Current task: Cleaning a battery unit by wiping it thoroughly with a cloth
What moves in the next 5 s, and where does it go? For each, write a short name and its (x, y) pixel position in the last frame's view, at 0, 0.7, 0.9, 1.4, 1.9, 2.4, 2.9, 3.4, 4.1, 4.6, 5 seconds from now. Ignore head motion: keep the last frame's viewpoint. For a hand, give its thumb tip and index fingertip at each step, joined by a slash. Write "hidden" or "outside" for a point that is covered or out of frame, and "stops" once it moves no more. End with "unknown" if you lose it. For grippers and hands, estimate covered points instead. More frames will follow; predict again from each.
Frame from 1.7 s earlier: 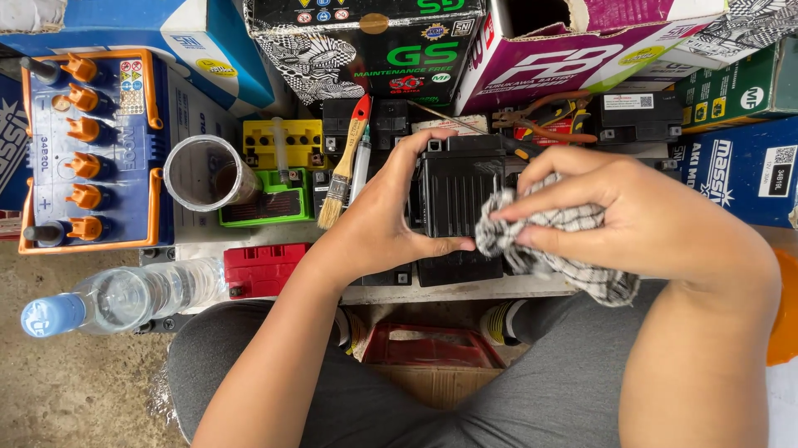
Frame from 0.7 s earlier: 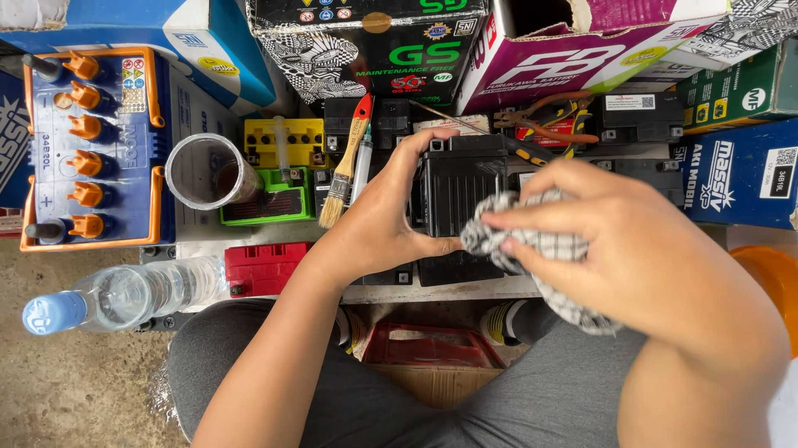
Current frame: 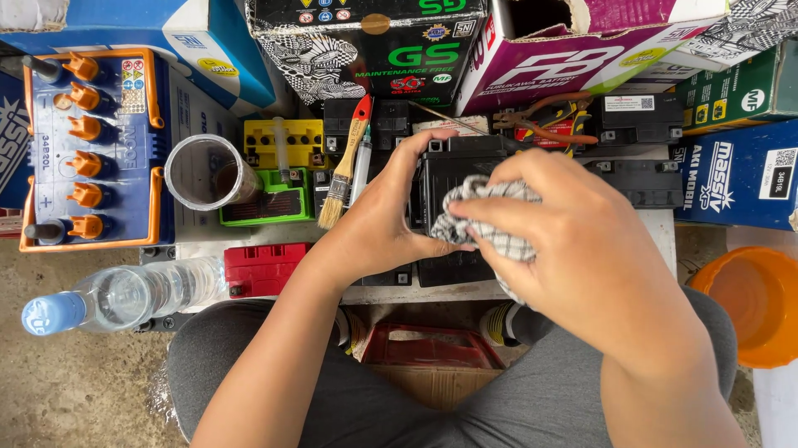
small black motorcycle battery: (459, 184) (460, 185) (449, 201) (454, 182) (461, 187) (461, 188) (460, 180) (455, 195) (456, 190) stops
black-and-white checkered cloth: (493, 224) (473, 234) (475, 189) (464, 207) (466, 310) (467, 253) (462, 215) (505, 199) (520, 226) (526, 196) (510, 265)
left hand: (469, 246)/(451, 134) (458, 240)/(443, 130) (464, 243)/(451, 131) (451, 245)/(451, 133) (468, 243)/(452, 131) (450, 236)/(447, 134) (459, 242)/(448, 134) (473, 249)/(452, 134) (470, 251)/(451, 134) (470, 251)/(454, 134) (462, 243)/(451, 132)
right hand: (483, 237)/(457, 212) (470, 249)/(446, 226) (465, 177)/(454, 150) (452, 211)/(443, 178) (459, 328)/(438, 306) (476, 289)/(449, 237) (463, 248)/(445, 197) (491, 187)/(472, 157) (503, 232)/(480, 195) (506, 196)/(485, 158) (498, 288)/(469, 253)

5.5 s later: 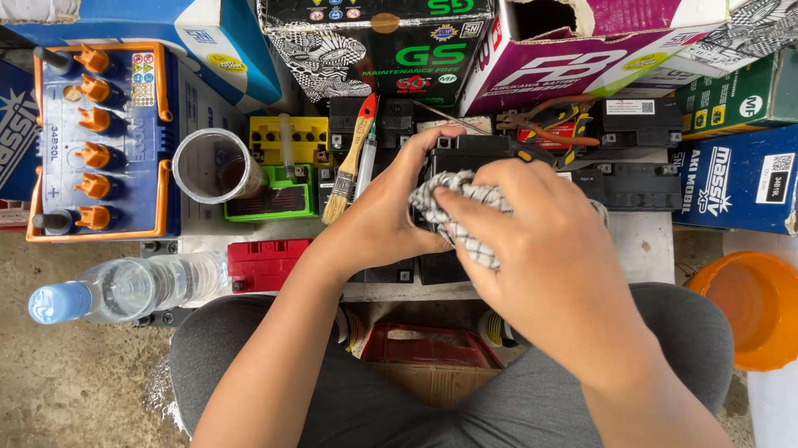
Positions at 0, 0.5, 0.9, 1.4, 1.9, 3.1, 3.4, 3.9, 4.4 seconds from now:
small black motorcycle battery: (466, 177) (470, 186) (455, 195) (452, 191) (473, 181) (457, 192) (464, 186) (459, 192) (470, 186)
black-and-white checkered cloth: (464, 214) (489, 254) (503, 183) (499, 187) (458, 233) (506, 188) (505, 216) (504, 187) (571, 189)
left hand: (455, 238)/(459, 131) (468, 242)/(459, 132) (476, 239)/(426, 116) (493, 237)/(423, 163) (438, 231)/(440, 134) (464, 237)/(450, 145) (468, 238)/(460, 150) (467, 237)/(453, 145) (482, 240)/(458, 147)
right hand: (461, 232)/(443, 195) (495, 282)/(464, 251) (487, 171)/(478, 137) (491, 160)/(493, 126) (460, 269)/(445, 215) (498, 173)/(492, 137) (514, 250)/(496, 203) (496, 182)/(487, 144) (557, 173)/(556, 133)

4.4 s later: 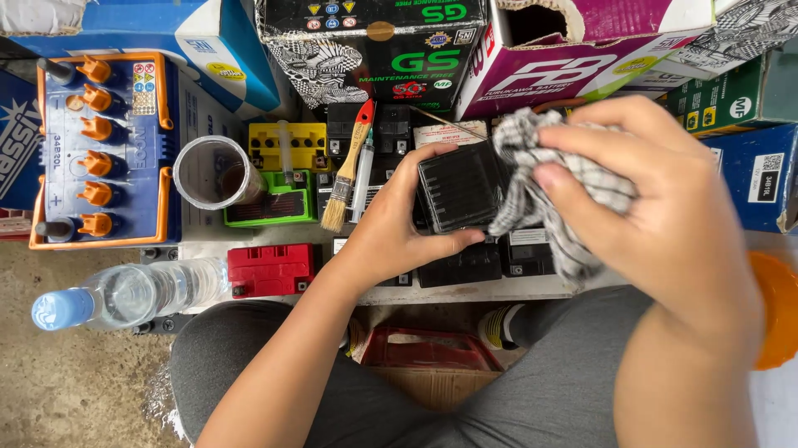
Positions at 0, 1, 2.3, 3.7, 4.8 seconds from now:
small black motorcycle battery: (463, 187) (413, 223) (410, 220) (431, 251) (427, 241)
black-and-white checkered cloth: (559, 187) (473, 246) (440, 273) (492, 196) (488, 189)
left hand: (475, 239)/(450, 148) (382, 184)/(435, 193) (371, 191)/(419, 201) (404, 209)/(445, 182) (407, 204)/(451, 215)
right hand: (545, 171)/(543, 133) (463, 227)/(450, 200) (437, 287)/(424, 255) (488, 162)/(488, 141) (484, 160)/(488, 134)

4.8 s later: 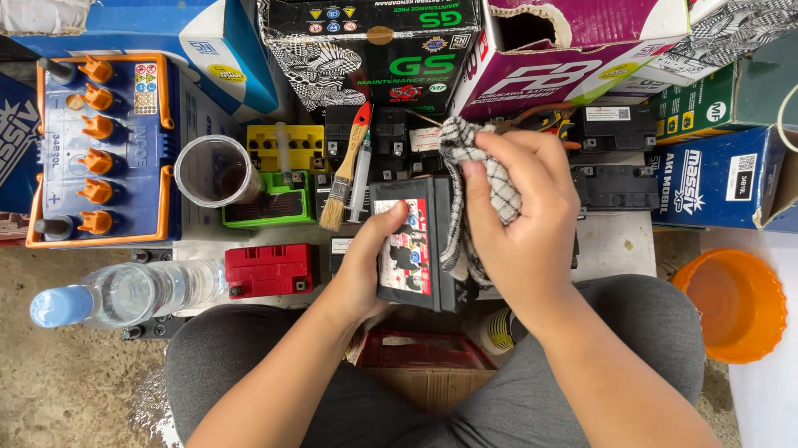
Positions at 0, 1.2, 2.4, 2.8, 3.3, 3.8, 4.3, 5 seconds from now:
small black motorcycle battery: (421, 241) (370, 196) (389, 234) (369, 201) (385, 232) (363, 195) (378, 212) (375, 208)
black-and-white checkered cloth: (480, 189) (408, 262) (444, 225) (411, 241) (440, 224) (409, 241) (432, 210) (432, 217)
left hand: (402, 206)/(445, 217) (335, 175)/(386, 177) (364, 200)/(399, 169) (340, 177)/(382, 178) (364, 203)/(392, 163) (333, 173)/(376, 172) (373, 193)/(362, 153) (367, 189)/(349, 150)
right hand: (477, 161)/(480, 137) (403, 261)/(396, 222) (439, 197)/(437, 171) (409, 222)/(408, 196) (434, 198)/(435, 177) (400, 234)/(400, 205) (423, 201)/(416, 172) (426, 212)/(412, 181)

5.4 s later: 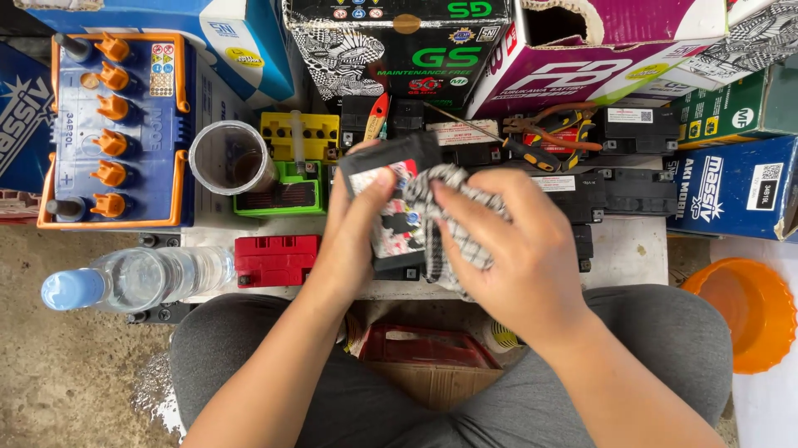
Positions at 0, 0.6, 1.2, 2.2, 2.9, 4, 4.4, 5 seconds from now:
small black motorcycle battery: (394, 203) (415, 221) (381, 189) (374, 171) (405, 181) (409, 176) (403, 178) (412, 177)
black-and-white checkered cloth: (451, 221) (475, 200) (458, 241) (422, 295) (449, 237) (428, 247) (447, 225) (431, 246)
left hand: (386, 177)/(378, 146) (413, 200)/(400, 160) (364, 169)/(355, 140) (322, 146)/(372, 153) (362, 160)/(419, 156) (360, 162)/(409, 163) stops
right hand: (446, 216)/(442, 184) (468, 182)/(461, 157) (448, 242)/(440, 219) (421, 309)/(403, 289) (438, 241)/(429, 226) (417, 250)/(410, 234) (443, 224)/(438, 209) (415, 244)/(411, 234)

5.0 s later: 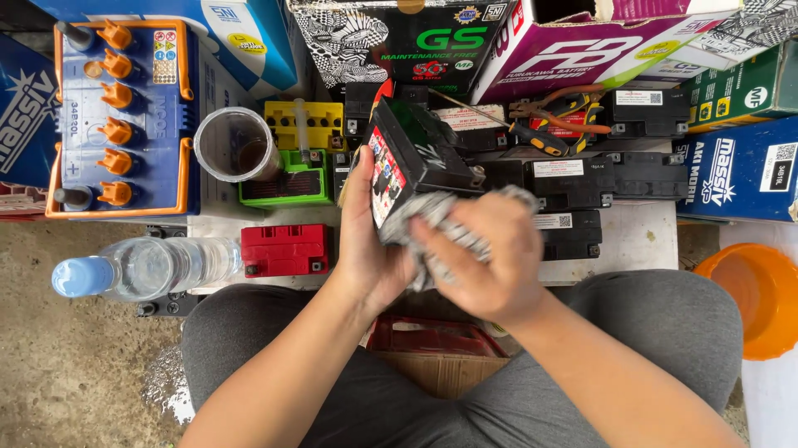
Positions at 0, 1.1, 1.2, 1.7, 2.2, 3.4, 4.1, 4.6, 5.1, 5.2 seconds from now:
small black motorcycle battery: (418, 165) (437, 221) (426, 213) (402, 190) (442, 217) (449, 228) (435, 219) (464, 238) (426, 179) (425, 180)
black-and-white checkered cloth: (439, 234) (513, 187) (500, 192) (476, 228) (514, 201) (531, 184) (507, 202) (538, 162) (476, 213) (473, 211)
left hand: (367, 149)/(418, 146) (411, 183)/(445, 203) (394, 176)/(434, 188) (372, 150)/(448, 145) (388, 163)/(437, 183) (421, 232)/(448, 175) (397, 226)/(440, 187) (446, 236)/(447, 164) (418, 203)/(388, 125) (421, 210)/(387, 137)
right hand: (422, 233)/(419, 222) (513, 162)/(514, 139) (496, 178)/(496, 153) (479, 217)/(468, 201) (508, 190)/(513, 164) (523, 185)/(539, 159) (503, 191)/(516, 165) (540, 176)/(548, 137) (482, 220)/(480, 190) (471, 213)/(459, 189)

